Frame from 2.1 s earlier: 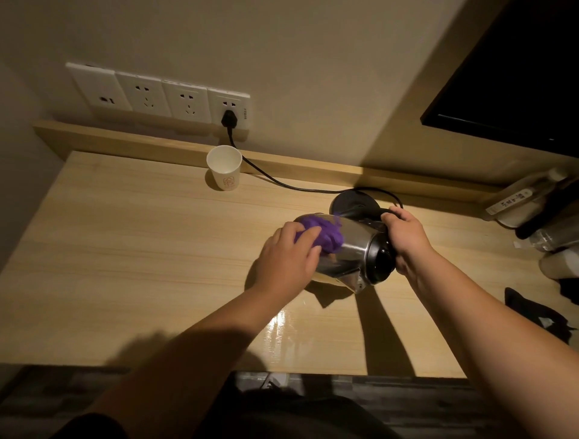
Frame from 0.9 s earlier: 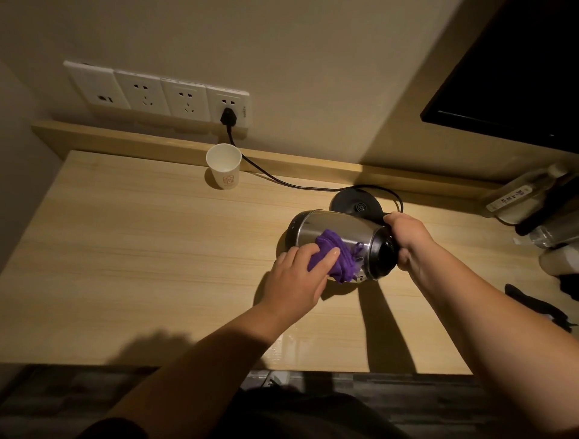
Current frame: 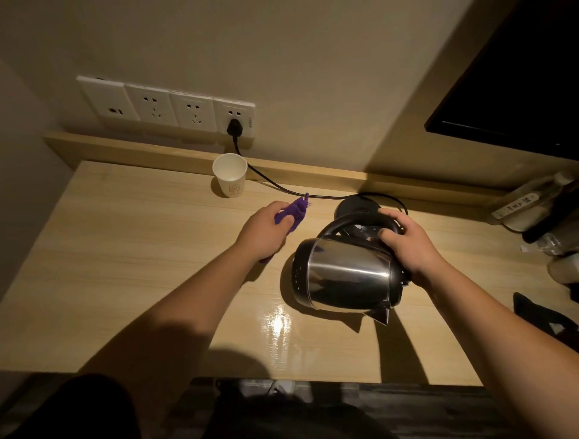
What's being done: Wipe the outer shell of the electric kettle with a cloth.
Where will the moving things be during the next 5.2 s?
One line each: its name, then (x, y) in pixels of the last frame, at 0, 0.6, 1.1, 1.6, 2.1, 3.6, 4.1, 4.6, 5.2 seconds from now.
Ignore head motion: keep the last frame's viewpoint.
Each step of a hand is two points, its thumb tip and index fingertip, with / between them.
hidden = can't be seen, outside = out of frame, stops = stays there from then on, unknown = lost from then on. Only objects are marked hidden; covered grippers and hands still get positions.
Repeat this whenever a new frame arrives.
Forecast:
stainless steel electric kettle: (346, 272) (347, 270) (349, 265) (350, 262) (342, 265) (329, 262) (337, 263) (335, 262) (362, 267)
purple cloth: (291, 214) (305, 231) (300, 248) (298, 287) (306, 207) (258, 261) (262, 248) (272, 243) (344, 238)
left hand: (291, 215)/(292, 204) (302, 231)/(305, 235) (292, 261)/(292, 249) (290, 299)/(292, 285) (304, 205)/(303, 202) (255, 260)/(258, 254) (261, 247)/(264, 245) (271, 241)/(275, 239) (338, 242)/(340, 225)
right hand: (379, 233)/(377, 210) (380, 228)/(378, 207) (383, 228)/(379, 210) (386, 227)/(383, 209) (377, 224)/(377, 201) (375, 230)/(372, 237) (395, 238)/(388, 268) (372, 277)/(375, 254) (381, 301)/(380, 285)

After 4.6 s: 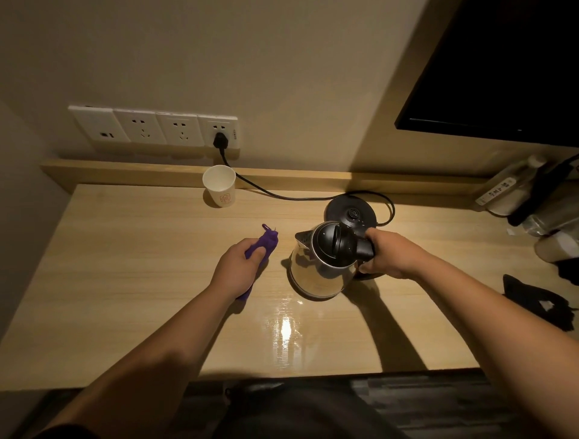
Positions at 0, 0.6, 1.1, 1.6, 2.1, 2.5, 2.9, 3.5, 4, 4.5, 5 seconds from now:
stainless steel electric kettle: (326, 259) (352, 262) (342, 267) (344, 269) (332, 257) (337, 257) (334, 248) (341, 255) (333, 247) (340, 254) (328, 243)
purple cloth: (263, 246) (329, 235) (319, 231) (340, 233) (296, 231) (352, 236) (299, 223) (347, 228) (300, 221) (345, 226) (288, 226)
left hand: (262, 244)/(266, 242) (323, 240)/(324, 224) (312, 232)/(310, 228) (333, 235)/(335, 224) (287, 230)/(286, 223) (344, 255)/(343, 234) (291, 229)/(289, 221) (338, 244)/(337, 223) (295, 226)/(289, 214) (335, 243)/(334, 224) (281, 230)/(276, 219)
right hand: (361, 270)/(362, 248) (372, 293)/(370, 277) (364, 297)/(365, 280) (361, 295)/(363, 273) (363, 287)/(361, 272) (358, 283)/(356, 268) (358, 280)/(354, 266) (355, 277)/(353, 265) (355, 277)/(352, 270) (354, 273)/(351, 272) (349, 256)/(346, 259)

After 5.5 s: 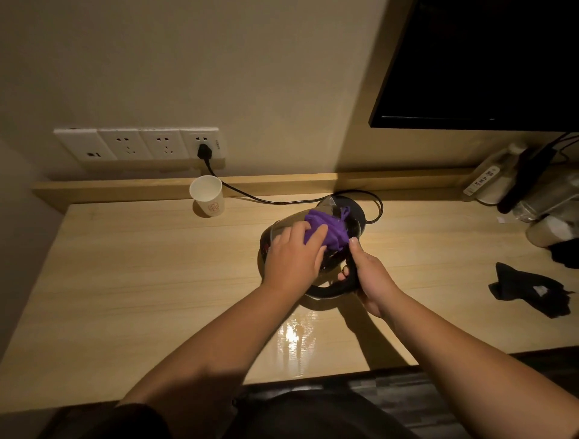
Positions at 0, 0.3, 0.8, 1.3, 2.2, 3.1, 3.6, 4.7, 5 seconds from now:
stainless steel electric kettle: (324, 253) (321, 246) (329, 257) (318, 243) (311, 242) (326, 253) (309, 255) (324, 261) (323, 257)
purple cloth: (327, 229) (283, 240) (335, 230) (310, 259) (310, 262) (309, 239) (268, 236) (278, 245) (296, 277)
left hand: (319, 249)/(318, 227) (278, 256)/(273, 236) (329, 243)/(329, 222) (294, 287)/(308, 259) (293, 291)/(309, 263) (306, 253)/(310, 232) (261, 237)/(261, 230) (274, 257)/(275, 243) (290, 303)/(292, 277)
right hand: (351, 239)/(333, 253) (354, 242)/(337, 254) (357, 239)/(337, 254) (362, 239)/(342, 254) (357, 232)/(333, 249) (358, 238)/(337, 253) (354, 235)/(335, 252) (359, 261)/(348, 268) (357, 258)/(346, 264)

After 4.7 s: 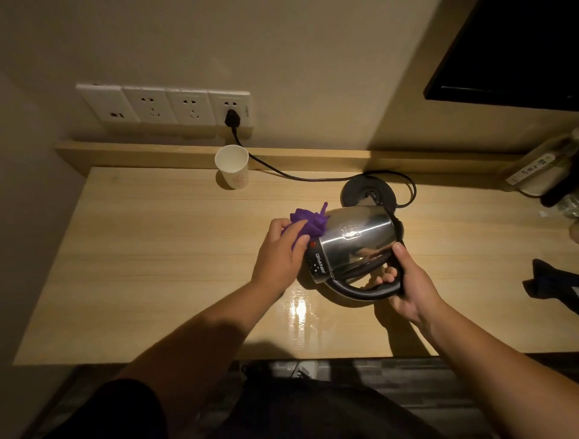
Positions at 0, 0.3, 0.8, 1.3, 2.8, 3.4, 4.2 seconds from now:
stainless steel electric kettle: (354, 243) (354, 240) (354, 240) (342, 251) (332, 235) (331, 250) (332, 253)
purple cloth: (308, 224) (324, 258) (301, 307) (286, 213) (324, 249) (327, 203) (356, 238)
left hand: (304, 236)/(304, 222) (316, 284)/(321, 258) (300, 304)/(306, 300) (288, 204)/(293, 205) (315, 262)/(322, 239) (318, 212)/(329, 190) (339, 260)/(360, 238)
right hand: (393, 247)/(379, 253) (392, 243)/(378, 249) (396, 238)/(382, 245) (378, 267)/(373, 259) (351, 252)/(362, 235) (356, 261)/(366, 242) (353, 254)/(361, 237)

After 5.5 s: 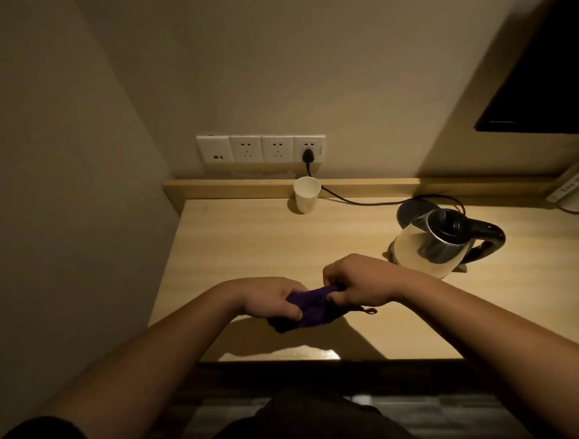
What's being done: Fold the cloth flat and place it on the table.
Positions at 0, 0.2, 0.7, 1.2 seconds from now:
purple cloth: (313, 308) (291, 306) (303, 288) (302, 319)
left hand: (301, 315)/(308, 308) (275, 301)/(282, 296) (273, 300)/(284, 291) (283, 364)/(285, 323)
right hand: (326, 297)/(332, 292) (308, 304)/(306, 292) (323, 302)/(316, 288) (316, 372)/(320, 327)

